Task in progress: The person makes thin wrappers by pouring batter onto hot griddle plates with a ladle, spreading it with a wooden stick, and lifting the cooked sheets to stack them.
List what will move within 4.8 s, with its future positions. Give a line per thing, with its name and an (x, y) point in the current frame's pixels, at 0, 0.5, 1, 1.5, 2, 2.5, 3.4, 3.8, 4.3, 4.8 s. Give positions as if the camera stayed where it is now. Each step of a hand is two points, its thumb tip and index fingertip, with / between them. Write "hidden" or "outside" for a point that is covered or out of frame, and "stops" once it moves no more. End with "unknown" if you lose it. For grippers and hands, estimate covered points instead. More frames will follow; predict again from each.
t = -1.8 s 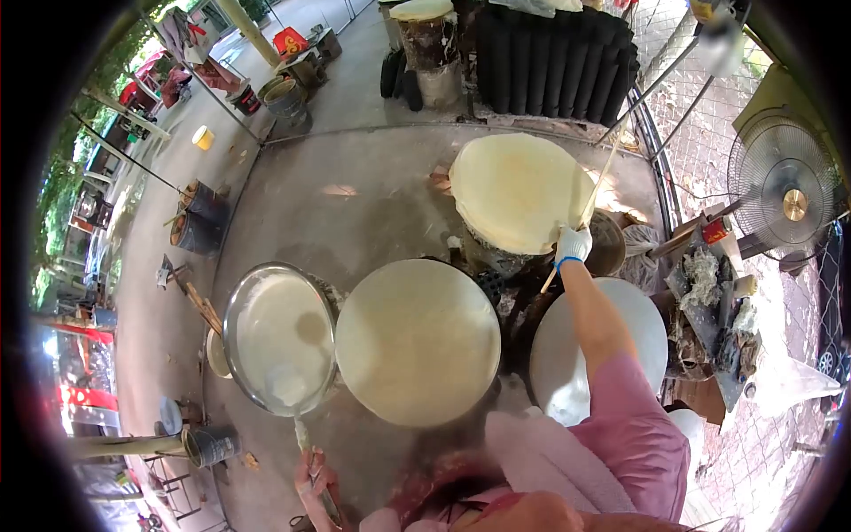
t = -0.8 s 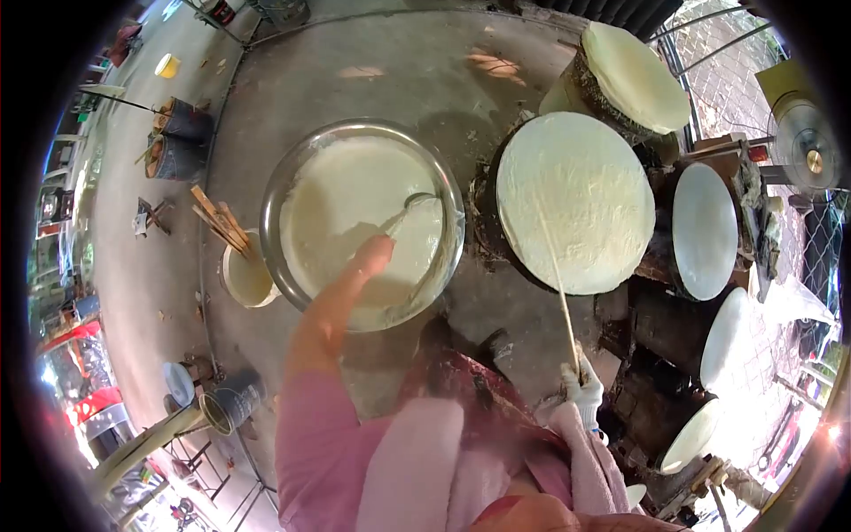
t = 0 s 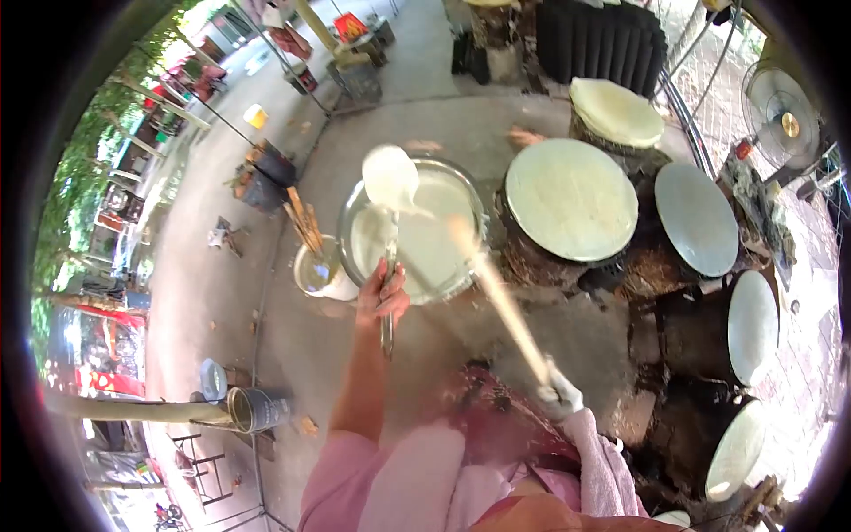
metal ladle: (392, 233) (512, 189) (751, 339) (779, 343) (775, 273) (761, 264) (761, 276) (750, 278) (739, 275) (750, 286)
flat wooden spreading stick: (503, 303) (652, 322) (714, 423) (768, 375) (769, 365) (769, 339) (771, 332) (771, 328) stops
left hand: (383, 261)/(403, 269) (500, 224)/(501, 245) (742, 329)/(740, 347) (778, 349)/(772, 351) (767, 289)/(763, 287) (753, 279)/(748, 279) (755, 298)/(752, 301) (747, 300)/(742, 304) (736, 295)/(730, 297) (741, 297)/(738, 291)
right hand: (550, 375)/(548, 361) (619, 391)/(632, 382) (677, 452)/(680, 452) (745, 398)/(750, 403) (751, 382)/(749, 387) (757, 370)/(752, 370) (772, 374)/(766, 371) stops

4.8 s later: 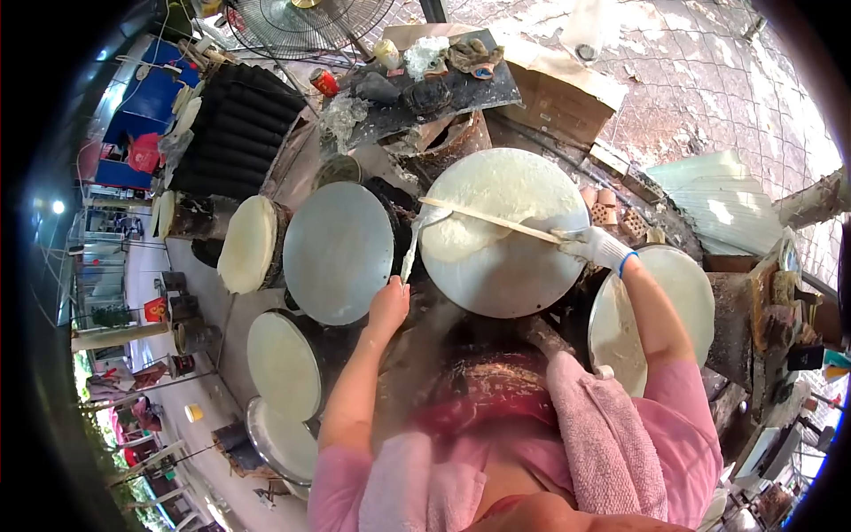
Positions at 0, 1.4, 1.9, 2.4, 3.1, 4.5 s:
metal ladle: (411, 253) (335, 314) (393, 319) (404, 309) (507, 227) (310, 239)
flat wooden spreading stick: (499, 221) (510, 258) (534, 257) (563, 196) (558, 303) (433, 238)
left hand: (407, 288)/(397, 290) (345, 352)/(348, 355) (398, 368)/(398, 369) (408, 358)/(407, 359) (503, 247)/(499, 257) (315, 248)/(321, 258)
right hand: (567, 249)/(563, 244) (507, 325)/(513, 333) (544, 326)/(550, 324) (564, 249)/(577, 240) (562, 355)/(563, 341) (453, 312)/(469, 297)

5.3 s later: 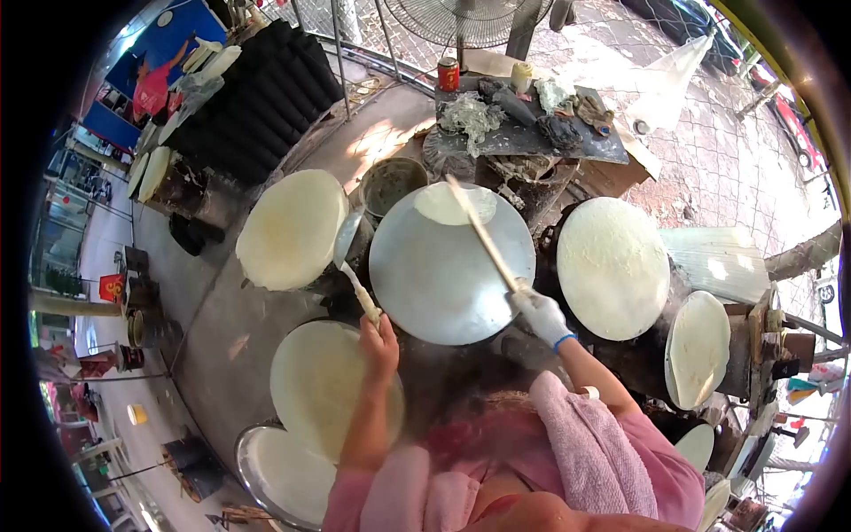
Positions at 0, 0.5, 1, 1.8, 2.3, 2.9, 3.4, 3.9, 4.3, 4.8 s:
metal ladle: (356, 282) (361, 341) (367, 366) (369, 329) (429, 367) (355, 394) (379, 405) (421, 396) (421, 390) (422, 375)
flat wooden spreading stick: (485, 239) (452, 253) (472, 243) (466, 266) (489, 302) (414, 308) (467, 289) (499, 249) (487, 220) (520, 222)
left hand: (384, 314)/(378, 312) (388, 378)/(389, 385) (397, 392)/(400, 399) (389, 354)/(384, 359) (438, 406)/(431, 408) (380, 432)/(380, 437) (406, 438)/(406, 445) (453, 429)/(453, 432) (454, 423)/(454, 427) (454, 417)/(453, 423)
right hand: (512, 298)/(513, 304) (512, 288)/(509, 292) (527, 249)/(520, 249) (529, 246)/(521, 246) (557, 294)/(546, 290) (438, 355)/(447, 355) (505, 338)/(516, 344) (541, 295)/(547, 297) (536, 258)/(542, 238) (552, 291)/(551, 274)

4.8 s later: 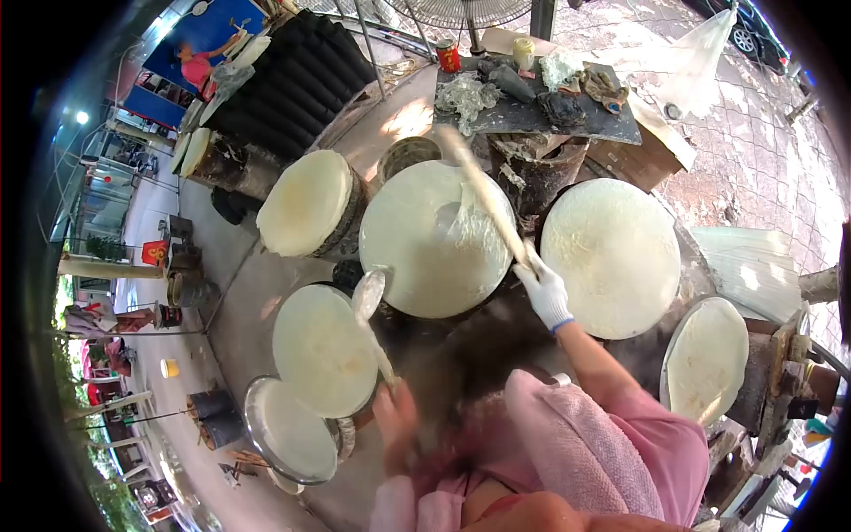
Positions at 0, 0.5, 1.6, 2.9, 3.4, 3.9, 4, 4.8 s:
metal ladle: (375, 339) (389, 326) (379, 293) (676, 372) (681, 373) (650, 471) (632, 479) (316, 503)
flat wooden spreading stick: (487, 199) (479, 259) (439, 283) (794, 363) outside outside outside (535, 454)
thin round wrapper sheet: (705, 362) (705, 362) (705, 362) (729, 388) outside outside outside hidden
left hand: (399, 384)/(398, 389) (415, 362)/(417, 369) (376, 317)/(377, 319) (651, 385)/(661, 399) (664, 373)/(666, 386) (624, 482)/(629, 493) (605, 490)/(613, 501) (324, 511)/(334, 513)
right hand: (516, 272)/(521, 256) (526, 297)/(522, 293) (468, 346)/(464, 338) (751, 416)/(762, 405) outside outside outside (541, 510)/(554, 499)

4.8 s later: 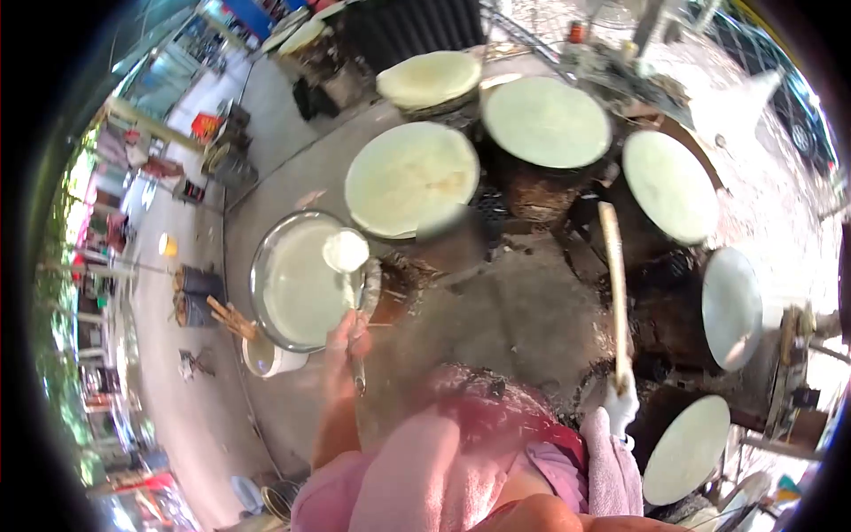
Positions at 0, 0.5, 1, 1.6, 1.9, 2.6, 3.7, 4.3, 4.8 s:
metal ladle: (350, 293) (326, 266) (337, 320) (235, 309) (230, 284) (255, 271) (388, 117) (373, 157) (330, 191)
flat wooden spreading stick: (617, 295) (433, 295) (374, 333) (393, 242) (367, 238) (305, 105) (469, 42) (429, 139) (413, 150)
thin round wrapper sheet: (411, 180) (411, 180) (411, 180) (411, 180) (411, 180) (383, 116) (430, 79) stops
left hand: (352, 310)/(363, 319) (327, 283)/(324, 290) (337, 330)/(344, 332) (225, 317)/(235, 310) (236, 306)/(249, 309) (252, 288)/(266, 285) (391, 127)/(406, 130) (387, 175)/(379, 176) (343, 210)/(341, 218)
right hand: (611, 380)/(625, 368) (466, 356)/(474, 331) (408, 366)/(416, 360) (436, 309)/(446, 277) (422, 242)/(415, 221) (361, 79)/(359, 77) (471, 57)/(479, 49) (461, 163)/(461, 171) (453, 167)/(457, 166)

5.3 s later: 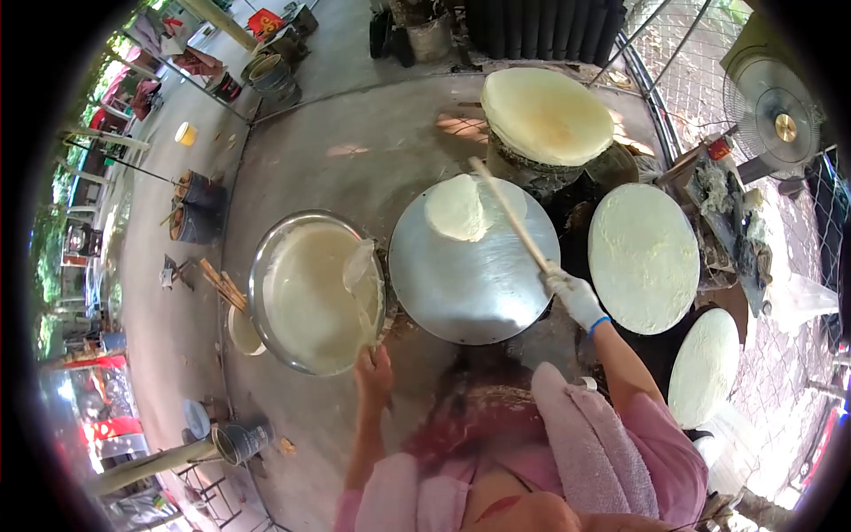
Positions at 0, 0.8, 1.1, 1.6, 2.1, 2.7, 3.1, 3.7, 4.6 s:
metal ladle: (363, 313) (372, 344) (367, 356) (389, 297) (425, 355) (307, 386) (348, 398) (394, 392) (439, 350)
flat wooden spreading stick: (513, 219) (474, 231) (475, 215) (469, 252) (488, 296) (463, 315) (505, 307) (533, 290) (563, 266)
left hand: (382, 346)/(380, 354) (393, 372)/(394, 377) (392, 385)/(388, 386) (395, 329)/(385, 335) (420, 394)/(415, 380) (331, 415)/(332, 419) (373, 423)/(376, 431) (418, 420)/(419, 423) (457, 377)/(458, 390)
right hand: (550, 282)/(544, 276) (537, 261)/(529, 256) (539, 243)/(533, 240) (536, 265)/(526, 260) (503, 359)/(493, 359) (464, 359)/(465, 367) (518, 347)/(525, 350) (566, 330)/(578, 306) (580, 310)/(574, 300)

